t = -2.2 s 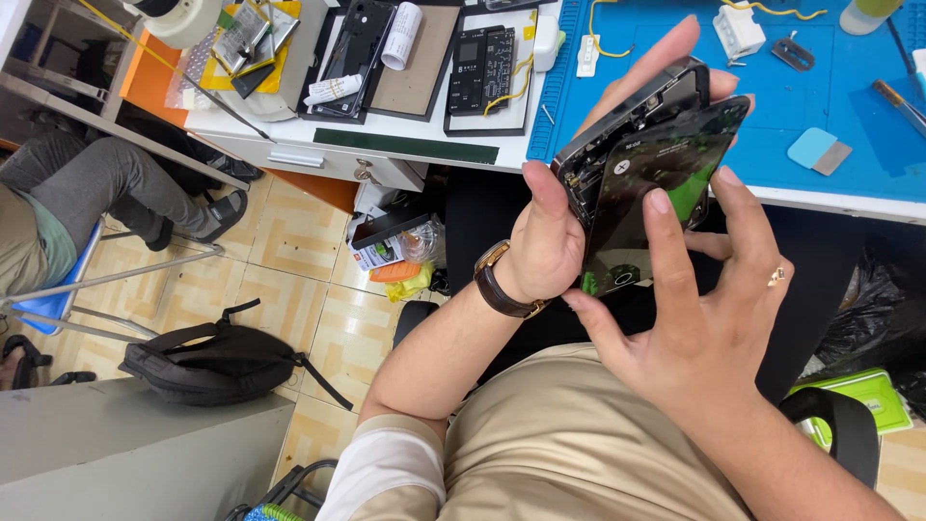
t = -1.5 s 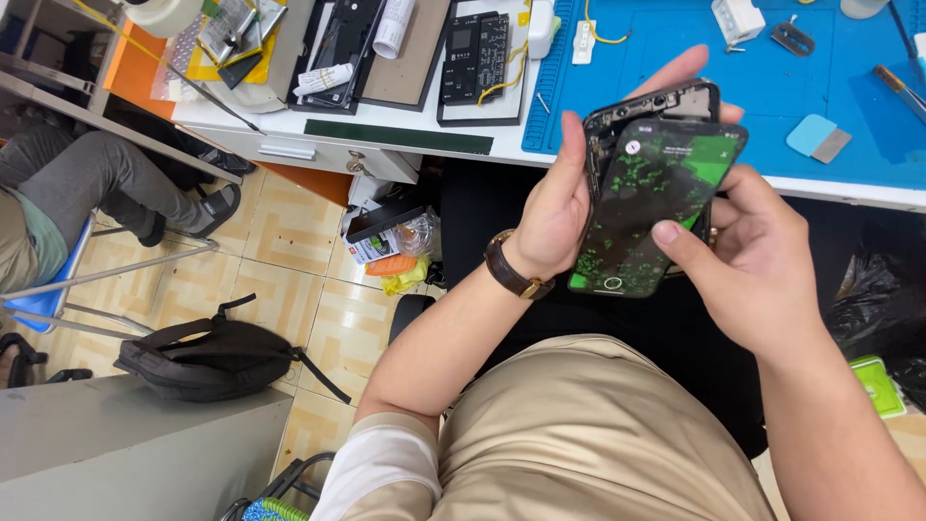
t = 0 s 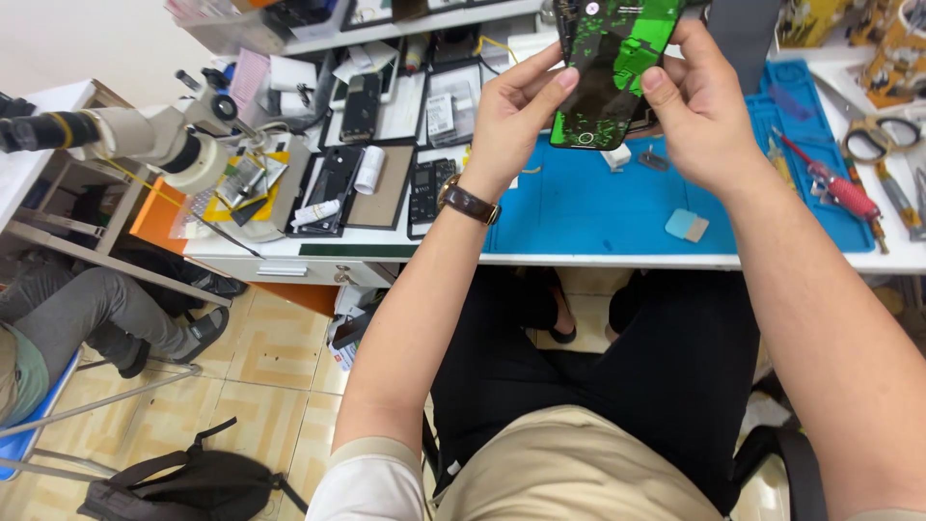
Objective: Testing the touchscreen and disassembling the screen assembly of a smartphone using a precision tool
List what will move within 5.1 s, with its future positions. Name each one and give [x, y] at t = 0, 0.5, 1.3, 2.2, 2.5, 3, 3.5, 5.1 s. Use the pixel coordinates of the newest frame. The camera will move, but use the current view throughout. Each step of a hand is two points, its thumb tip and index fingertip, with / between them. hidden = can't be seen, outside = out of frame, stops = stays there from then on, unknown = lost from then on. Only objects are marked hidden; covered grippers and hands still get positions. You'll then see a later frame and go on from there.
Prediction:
opened smartphone with loose screen: [613, 61] outside [634, 30] [623, 35] [625, 40] [622, 42] [608, 42] [564, 240]
left hand: [570, 79]/[566, 40] outside [594, 52]/[599, 34] [586, 45]/[589, 46] [590, 48]/[593, 43] [590, 53]/[595, 39] [600, 60]/[589, 36] [549, 254]/[546, 226]
right hand: [646, 73]/[637, 39] outside [654, 43]/[656, 22] [645, 57]/[652, 36] [646, 60]/[652, 34] [643, 60]/[648, 36] [633, 46]/[631, 23] unknown

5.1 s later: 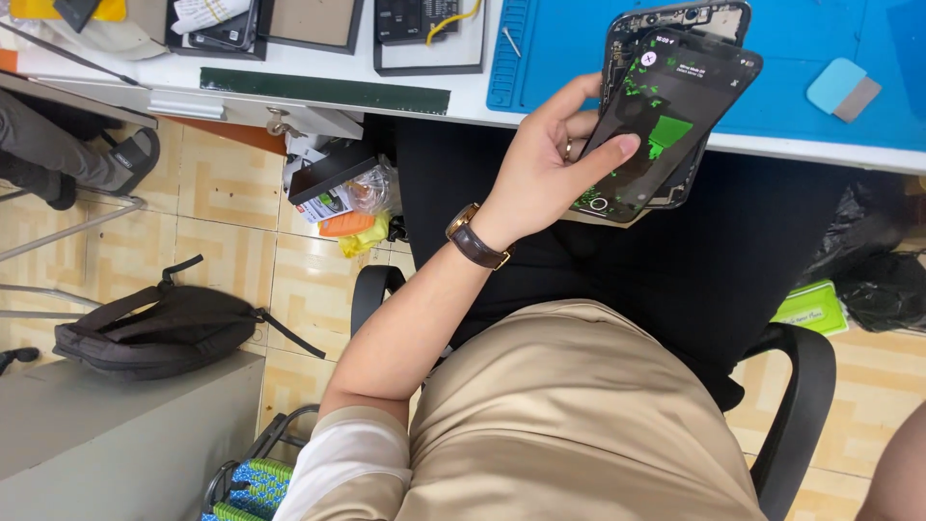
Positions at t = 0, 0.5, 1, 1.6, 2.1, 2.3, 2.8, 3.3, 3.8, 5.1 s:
opened smartphone with loose screen: [663, 116] [725, 155] [716, 156] [719, 155] [723, 150] [725, 151] [744, 116] [749, 123] [750, 124] [761, 100]
thin metal precision tool: hidden hidden [782, 49] [802, 44] [829, 38] [829, 39] outside outside outside outside
left hand: [633, 140]/[633, 83] [681, 181]/[690, 114] [674, 181]/[683, 120] [678, 182]/[687, 120] [682, 180]/[691, 118] [682, 179]/[693, 116] [693, 150]/[709, 73] [696, 156]/[712, 77] [694, 158]/[706, 83] [701, 138]/[715, 50]

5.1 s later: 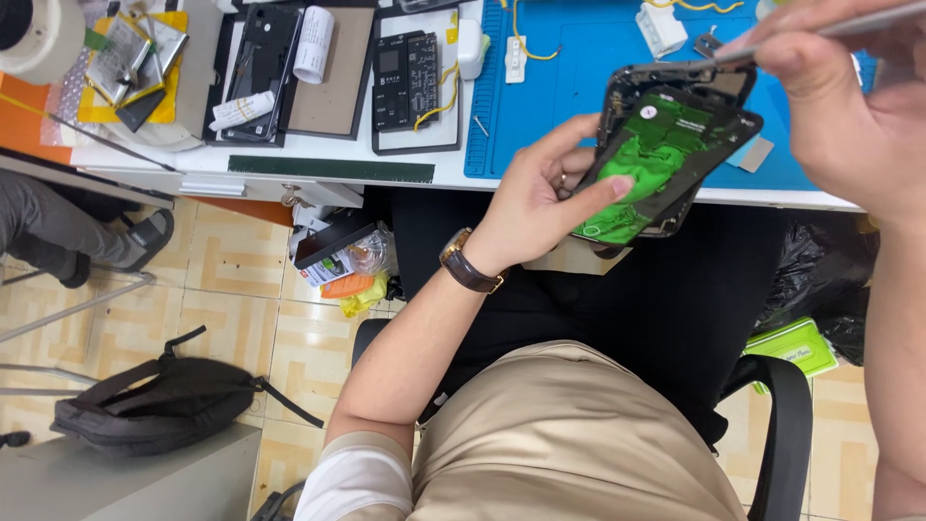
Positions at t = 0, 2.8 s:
opened smartphone with loose screen: [664, 156] [666, 134]
thin metal precision tool: [817, 35] outside
left hand: [627, 186]/[626, 124] [631, 164]/[631, 100]
right hand: [766, 21]/[750, 55] outside

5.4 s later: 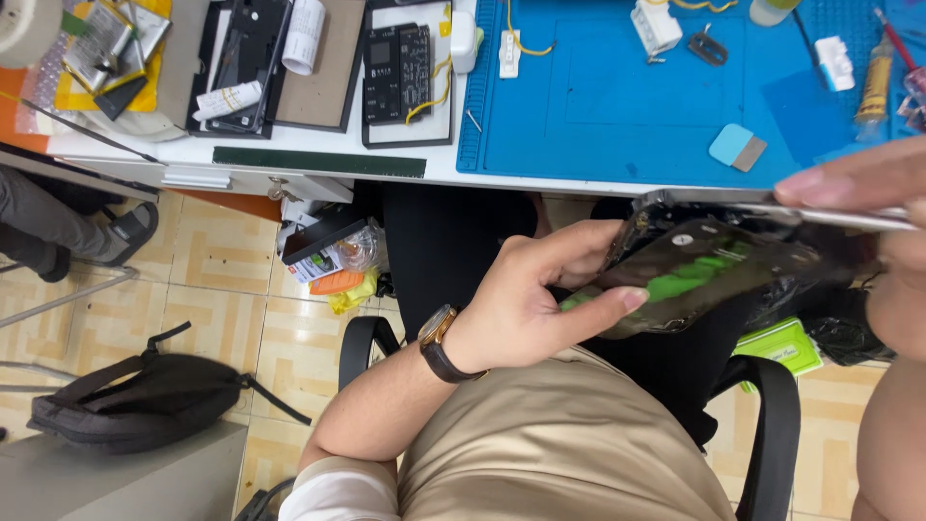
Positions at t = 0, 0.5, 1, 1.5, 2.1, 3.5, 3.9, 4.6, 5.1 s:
opened smartphone with loose screen: [702, 265] [615, 240] [650, 184] [762, 87] [772, 115] [768, 116] [768, 124] [769, 123] [755, 116]
thin metal precision tool: [825, 217] [690, 170] [761, 89] outside outside outside outside outside outside
left hand: [636, 296]/[636, 241] [589, 262]/[588, 228] [610, 221]/[601, 165] [702, 136]/[703, 50] [714, 156]/[719, 71] [712, 159]/[708, 85] [706, 164]/[700, 97] [702, 166]/[693, 95] [694, 159]/[684, 90]
right hand: [858, 205]/[804, 187] [677, 174]/[673, 182] unknown

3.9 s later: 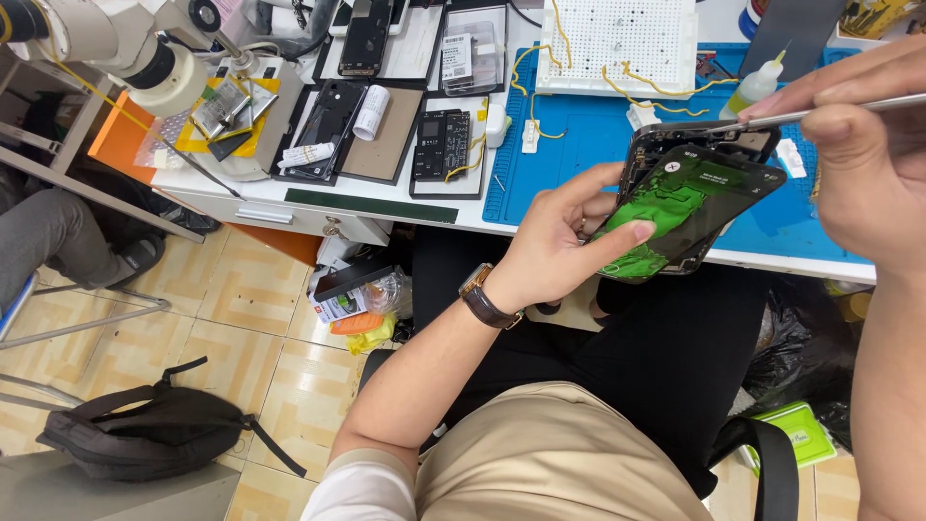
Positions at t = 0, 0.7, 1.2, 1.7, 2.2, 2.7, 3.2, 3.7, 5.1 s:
opened smartphone with loose screen: [686, 203] [688, 202] [678, 197] [673, 180] [660, 183] [637, 182] [654, 186] stops
thin metal precision tool: [828, 111] [829, 119] [830, 118] [824, 97] [834, 87] [779, 57] [818, 75] [810, 79] [812, 88]
left hand: [645, 229]/[639, 181] [643, 230]/[635, 180] [637, 226]/[629, 176] [635, 211]/[635, 153] [625, 210]/[623, 155] [616, 204]/[613, 160] [624, 210]/[619, 167] stops
right hand: [820, 114]/[817, 93] [821, 123]/[819, 101] [811, 119]/[824, 103] [791, 82]/[795, 89] [738, 72]/[751, 95] [710, 69]/[691, 88] [745, 69]/[730, 99] [751, 68]/[743, 98] [732, 74]/[732, 106]

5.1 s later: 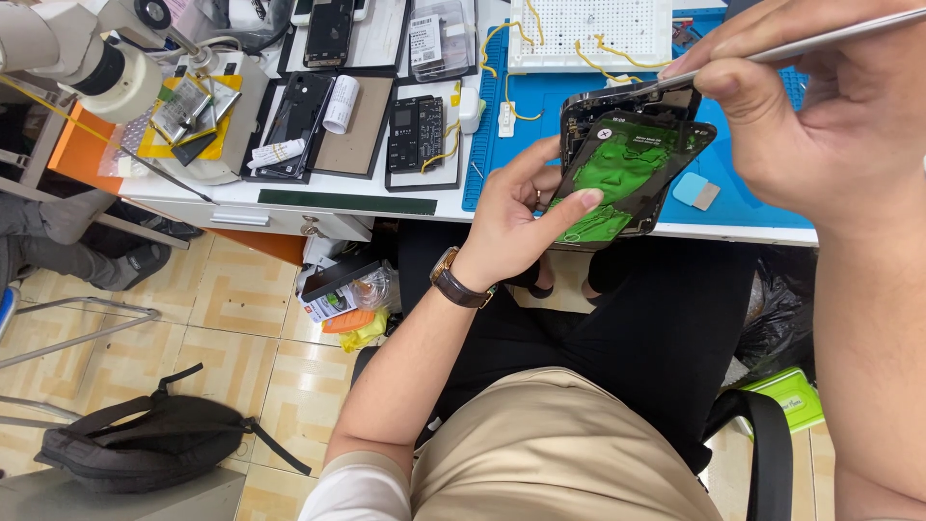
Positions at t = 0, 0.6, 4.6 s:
opened smartphone with loose screen: [627, 168] [627, 168] [603, 145]
left hand: [595, 195]/[592, 141] [595, 194]/[590, 140] [578, 179]/[562, 116]
right hand: [697, 42]/[700, 77] [700, 43]/[704, 73] [675, 16]/[659, 16]

